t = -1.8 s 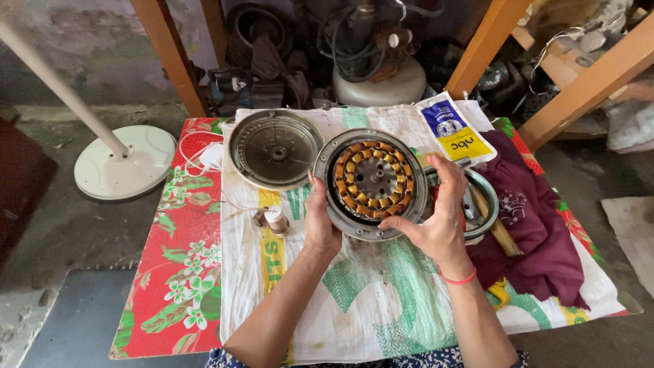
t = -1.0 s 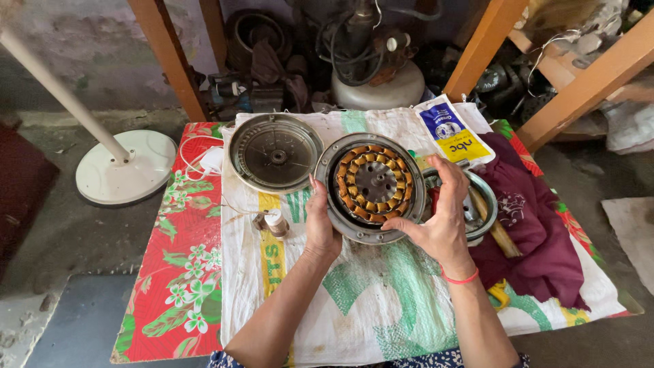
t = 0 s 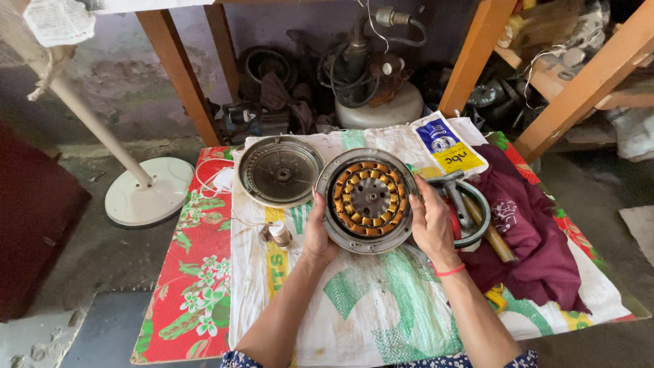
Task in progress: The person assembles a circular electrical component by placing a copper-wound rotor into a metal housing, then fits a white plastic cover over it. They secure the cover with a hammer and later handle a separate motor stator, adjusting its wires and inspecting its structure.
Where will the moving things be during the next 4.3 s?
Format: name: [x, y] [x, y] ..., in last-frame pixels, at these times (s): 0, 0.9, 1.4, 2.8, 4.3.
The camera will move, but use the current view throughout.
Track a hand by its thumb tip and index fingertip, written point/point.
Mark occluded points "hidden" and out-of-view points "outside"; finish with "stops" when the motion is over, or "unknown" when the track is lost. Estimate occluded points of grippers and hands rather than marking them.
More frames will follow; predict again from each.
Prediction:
metal motor housing with copper-wound stator: [367, 200] [370, 207] [372, 208] [375, 208] [380, 202]
blue-gray metal rotor ring: [452, 214] [452, 214] [450, 216] [489, 189] [384, 206]
left hand: [317, 194]/[340, 187] [319, 188]/[345, 187] [312, 187]/[348, 187] [312, 186]/[321, 177] [346, 201]/[338, 190]
right hand: [414, 196]/[417, 176] [416, 206]/[418, 177] [478, 190]/[489, 179] [527, 164]/[529, 163] [417, 180]/[423, 179]

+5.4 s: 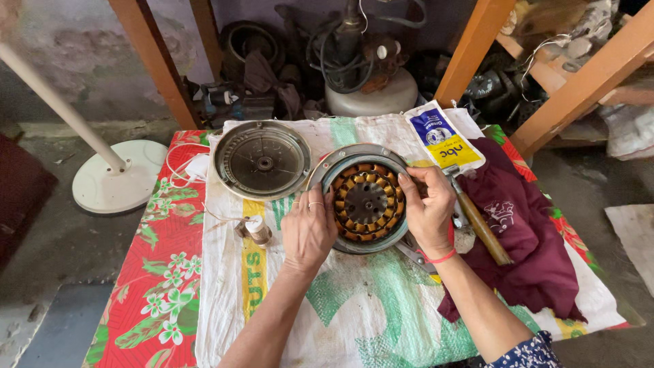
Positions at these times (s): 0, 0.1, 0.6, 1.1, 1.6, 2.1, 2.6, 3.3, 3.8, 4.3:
right hand: [401, 175]/[409, 173] [401, 175]/[408, 173] [399, 175]/[407, 173] [399, 176]/[405, 173] [399, 175]/[406, 173] [402, 176]/[407, 174] [401, 176]/[405, 175] [397, 243]/[401, 160] [396, 240]/[398, 166] [402, 215]/[395, 171]

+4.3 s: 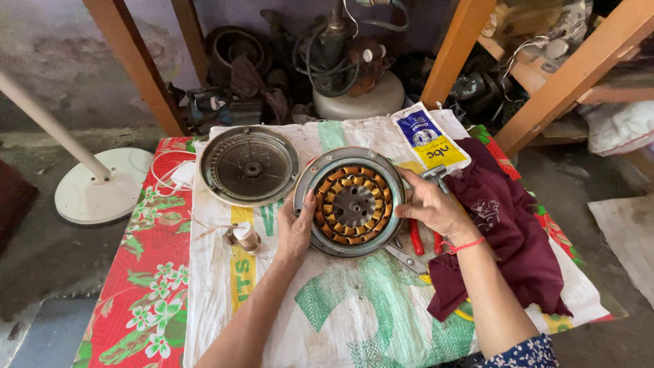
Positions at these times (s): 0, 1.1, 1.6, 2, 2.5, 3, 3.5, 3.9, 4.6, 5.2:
blue-gray metal rotor ring: [353, 204] [352, 202] [352, 202] [351, 203] [352, 203] [352, 202] [356, 202] [355, 205] [356, 207] [364, 213]
left hand: [312, 192]/[315, 186] [311, 191]/[317, 188] [311, 190]/[316, 188] [311, 191]/[317, 187] [311, 191]/[316, 186] [296, 187]/[313, 196] [295, 190]/[289, 180] [288, 193]/[289, 187] [303, 190]/[323, 197] [305, 190]/[318, 212]
right hand: [393, 214]/[385, 171] [395, 203]/[385, 175] [394, 204]/[387, 180] [394, 205]/[387, 181] [393, 206]/[386, 179] [384, 215]/[397, 154] [397, 195]/[384, 160] [363, 217]/[368, 184] [356, 213]/[362, 209] [358, 223]/[367, 221]

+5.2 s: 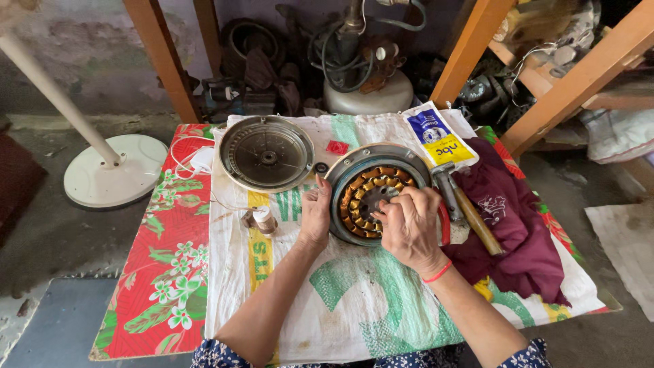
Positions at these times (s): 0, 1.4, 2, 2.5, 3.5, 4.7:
metal motor housing with copper-wound stator: [378, 196] [373, 193] [371, 193] [367, 191] [370, 191] [363, 184]
blue-gray metal rotor ring: [380, 200] [375, 197] [373, 197] [370, 193] [372, 194] [366, 186]
wooden-handled hammer: [469, 209] [469, 209] [469, 209] [469, 209] [466, 195] [441, 189]
left hand: [323, 178]/[333, 200] [322, 176]/[334, 198] [322, 178]/[342, 194] [322, 176]/[333, 191] [321, 178]/[331, 195] [312, 183]/[336, 173]
right hand: [377, 209]/[385, 206] [370, 206]/[387, 207] [368, 202]/[385, 206] [383, 194]/[400, 196] [457, 192]/[473, 190] [429, 193]/[426, 189]

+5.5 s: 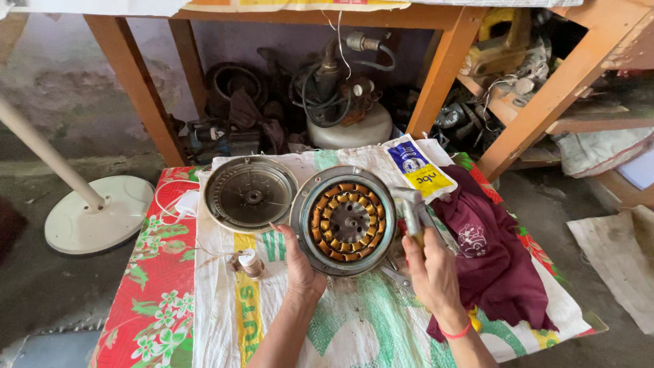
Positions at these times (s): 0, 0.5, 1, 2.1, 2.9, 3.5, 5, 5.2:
wooden-handled hammer: [415, 230] [424, 248] [418, 272] [374, 299] [335, 271] [355, 207] [414, 242] [410, 253]
right hand: [406, 233]/[413, 239] [414, 258]/[417, 268] [412, 290]/[418, 295] [370, 311]/[384, 309] [329, 279]/[345, 281] [348, 216]/[364, 217] [410, 246]/[418, 255] [407, 261]/[415, 270]

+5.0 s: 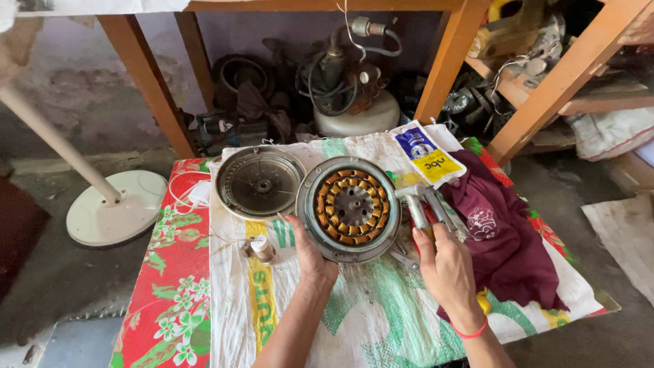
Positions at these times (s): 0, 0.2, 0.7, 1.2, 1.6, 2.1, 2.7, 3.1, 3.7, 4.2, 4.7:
wooden-handled hammer: [422, 227] [418, 238] [417, 267] [390, 284] [379, 285] [345, 250] [358, 196] [375, 173] [405, 205] [420, 245] [435, 245]
left hand: [284, 219]/[310, 208] [285, 219]/[313, 200] [288, 221]/[314, 204] [290, 222]/[311, 206] [293, 219]/[321, 203] [292, 220]/[326, 208] [293, 218]/[323, 203] [293, 216]/[322, 202] [288, 220]/[312, 202] stops
right hand: [418, 231]/[426, 239] [415, 245]/[424, 254] [412, 278]/[420, 283] [387, 292]/[395, 285] [372, 294]/[382, 288] [342, 256]/[355, 255] [351, 203]/[368, 207] [370, 178]/[384, 183] [404, 207]/[417, 214] [419, 251]/[428, 257] [430, 256]/[440, 260]

